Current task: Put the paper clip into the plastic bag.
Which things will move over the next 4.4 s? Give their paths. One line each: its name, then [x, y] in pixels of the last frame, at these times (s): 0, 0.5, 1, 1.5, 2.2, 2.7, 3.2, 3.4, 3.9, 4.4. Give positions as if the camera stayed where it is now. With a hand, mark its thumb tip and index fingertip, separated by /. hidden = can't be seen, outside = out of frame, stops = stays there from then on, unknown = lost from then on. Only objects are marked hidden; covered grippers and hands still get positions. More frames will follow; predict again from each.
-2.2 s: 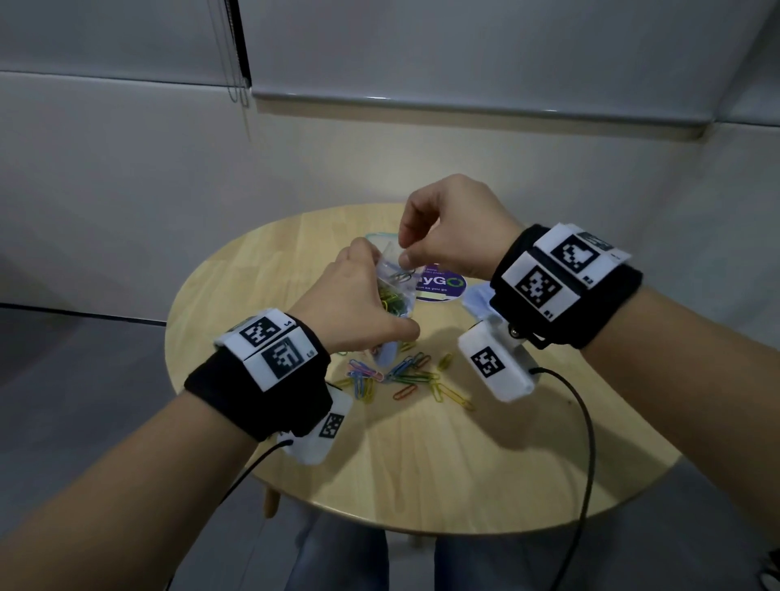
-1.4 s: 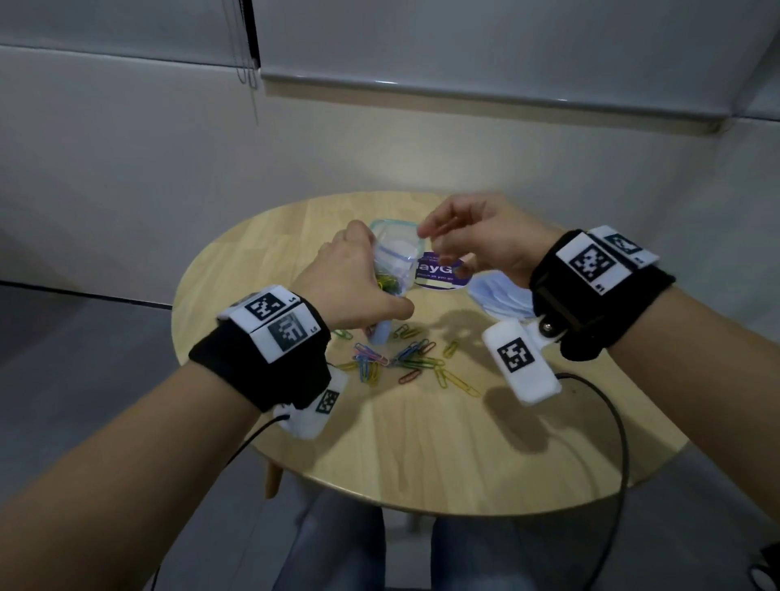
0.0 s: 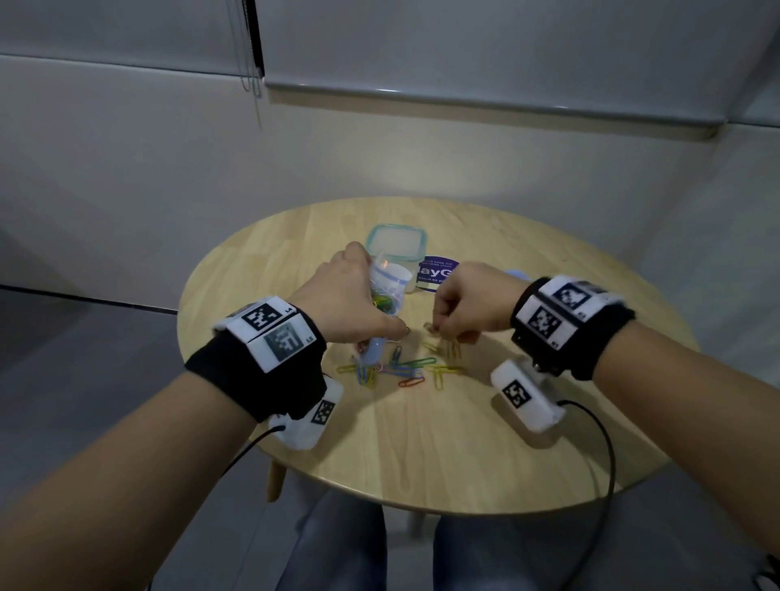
clear zip plastic bag: [385, 302] [412, 291] [408, 285] [397, 276] [321, 283] [364, 295] [409, 288] [412, 283] [411, 277] [416, 271]
yellow paper clip: [431, 328] [413, 232] hidden hidden hidden hidden hidden hidden hidden hidden
bunch of pink and blue paper clips: [369, 369] [369, 369] [369, 369] [369, 369] [361, 347] [421, 319] [427, 210] [421, 225] [407, 243] hidden
left hand: [405, 331]/[370, 275] [448, 315]/[394, 261] [440, 307]/[395, 253] [425, 293]/[385, 246] [341, 303]/[304, 256] [384, 321]/[347, 266] [441, 317]/[395, 257] [441, 307]/[397, 252] [437, 295]/[396, 246] [457, 303]/[391, 233]
right hand: [446, 333]/[441, 333] [421, 244]/[423, 238] [416, 247]/[409, 269] [392, 262]/[406, 270] [355, 367]/[379, 339] [407, 306]/[412, 310] [422, 191]/[416, 176] [417, 220]/[411, 198] [411, 242]/[416, 244] [421, 249]/[414, 241]

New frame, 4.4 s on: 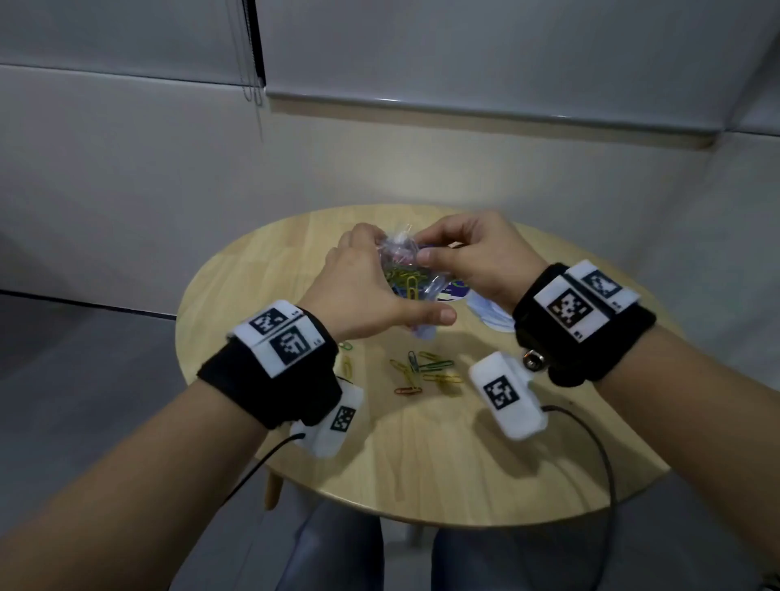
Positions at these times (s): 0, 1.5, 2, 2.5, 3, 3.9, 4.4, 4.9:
clear zip plastic bag: [412, 280] [408, 311] [409, 300] [409, 311] [406, 313] [362, 285] [283, 271] [334, 289]
green paper clip: hidden [340, 340] [340, 340] [340, 340] [340, 340] [340, 340] [333, 338] [404, 363]
left hand: [452, 312]/[388, 242] [413, 328]/[425, 299] [416, 285]/[430, 279] [417, 293]/[432, 290] [412, 294]/[429, 290] [376, 268]/[380, 254] [301, 250]/[303, 250] [348, 268]/[352, 270]
right hand: [416, 259]/[409, 250] [426, 293]/[422, 266] [434, 275]/[425, 238] [442, 263]/[435, 242] [431, 262]/[421, 250] [422, 249]/[428, 231] [338, 348]/[331, 334] [422, 363]/[404, 354]

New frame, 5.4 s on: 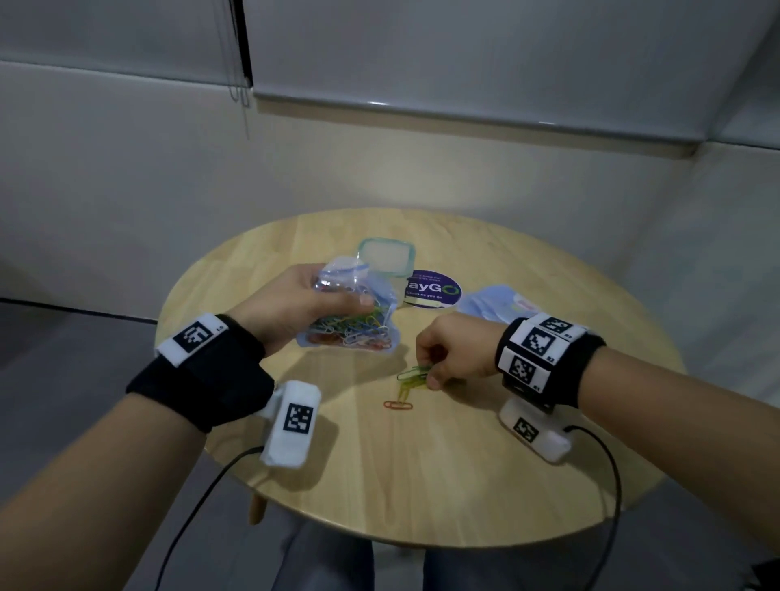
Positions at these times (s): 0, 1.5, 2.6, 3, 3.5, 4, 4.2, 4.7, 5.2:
clear zip plastic bag: [351, 312] [390, 322] [387, 332] [395, 347] [397, 335] [392, 326] [384, 321] [365, 307] [321, 302]
bunch of yellow and green paper clips: [414, 377] [439, 379] [405, 228] [398, 296] [380, 284] hidden hidden hidden hidden
left hand: [368, 306]/[372, 294] [403, 305]/[408, 299] [405, 333]/[409, 319] [417, 339]/[418, 328] [417, 326]/[418, 315] [412, 314]/[413, 307] [403, 307]/[406, 296] [381, 292]/[386, 283] [341, 290]/[343, 275]
right hand: [427, 383]/[423, 369] [402, 284]/[386, 274] [407, 234]/[408, 226] [406, 309]/[403, 306] [392, 282]/[375, 261] [397, 286]/[392, 280] [409, 268]/[389, 288] [414, 242]/[415, 228] [391, 408]/[389, 374]

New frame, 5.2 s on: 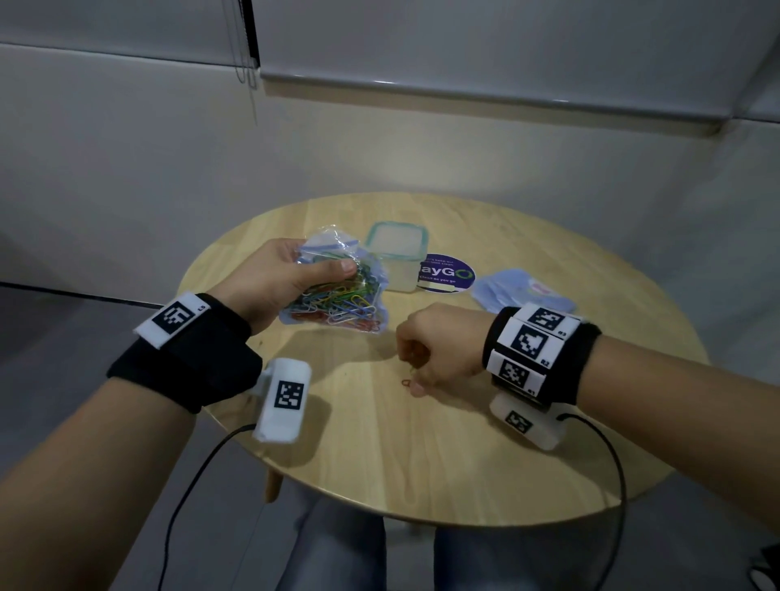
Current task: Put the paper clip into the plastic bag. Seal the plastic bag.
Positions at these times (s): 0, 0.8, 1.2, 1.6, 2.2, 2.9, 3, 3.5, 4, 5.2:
clear zip plastic bag: [336, 284] [346, 282] [355, 288] [340, 289] [371, 301] [405, 290] [404, 293] [401, 289] [410, 287] [426, 282]
yellow paper clip: [436, 365] [453, 358] [458, 340] [451, 300] [439, 230] hidden hidden hidden hidden hidden
red paper clip: [407, 383] [419, 384] [419, 384] [420, 383] [422, 192] hidden hidden hidden hidden hidden
left hand: [358, 271]/[358, 257] [370, 271]/[368, 264] [380, 281]/[376, 271] [363, 277]/[363, 269] [392, 292]/[396, 286] [416, 280]/[422, 270] [418, 277]/[424, 268] [407, 264]/[418, 263] [410, 250]/[419, 248] [408, 249]/[402, 262]
right hand: [407, 390]/[404, 357] [455, 353]/[435, 347] [447, 328]/[439, 327] [425, 376]/[407, 380] [431, 204]/[435, 200] [407, 235]/[391, 237] [408, 223]/[390, 228] [427, 289]/[419, 255] [429, 260]/[428, 253] [445, 260]/[435, 238]

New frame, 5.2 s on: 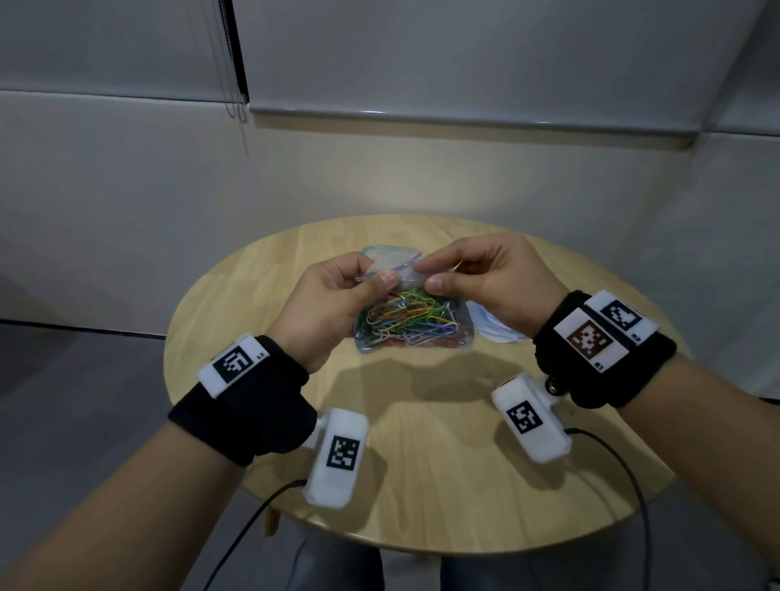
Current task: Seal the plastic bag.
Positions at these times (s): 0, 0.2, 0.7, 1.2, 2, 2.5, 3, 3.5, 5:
clear zip plastic bag: [411, 307] [409, 310] [421, 332] [422, 350] [408, 363] [414, 356] [415, 367] [408, 356] [342, 325]
left hand: [392, 277]/[387, 289] [385, 281]/[378, 292] [404, 299]/[404, 308] [430, 316]/[426, 323] [377, 331]/[365, 339] [387, 327]/[375, 333] [400, 330]/[398, 339] [399, 323]/[390, 332] [325, 299]/[309, 311]
right hand: [428, 285]/[418, 264] [440, 284]/[442, 277] [447, 303]/[455, 311] [427, 321]/[438, 329] [434, 328]/[443, 334] [419, 328]/[427, 333] [409, 336]/[437, 339] [436, 331]/[442, 338] [397, 292]/[409, 286]

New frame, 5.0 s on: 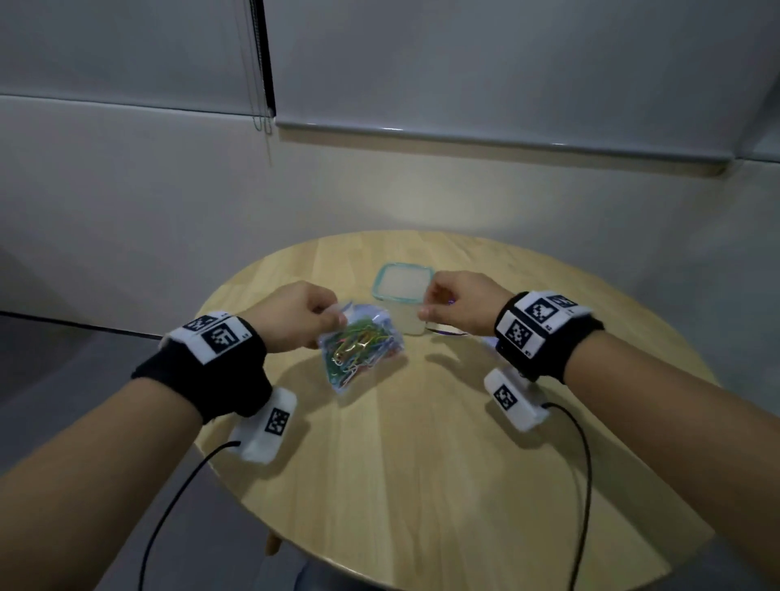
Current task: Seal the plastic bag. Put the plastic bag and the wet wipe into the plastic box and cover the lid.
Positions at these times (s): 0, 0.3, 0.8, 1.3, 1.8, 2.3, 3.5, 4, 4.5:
clear zip plastic bag: [360, 345] [326, 360] [362, 374] stops
translucent plastic box: [402, 312] [398, 312] [429, 364] [462, 404] [476, 412] [485, 424] [491, 412] stops
teal-rimmed box lid: [403, 283] [401, 285] [428, 332] [461, 369] [474, 375] [481, 384] [415, 295] [440, 307] [418, 320]
light blue wet wipe packet: [490, 341] [490, 341] [490, 341] [490, 341] [490, 341] [490, 341] [520, 323] [490, 377] [513, 375]
left hand: [344, 318]/[328, 330] [300, 351]/[295, 356] [362, 307]/[338, 325] [439, 362]/[430, 381] [458, 329]/[409, 344] [456, 368]/[436, 372] [386, 278]/[401, 275] [429, 320]/[442, 314] [408, 324]/[425, 316]
right hand: [418, 314]/[430, 308] [414, 329]/[405, 287] [449, 321]/[460, 319] [491, 390]/[465, 385] [490, 355]/[534, 375] [507, 376]/[514, 393] [512, 334]/[522, 334] [480, 392]/[457, 374] [501, 376]/[477, 368]

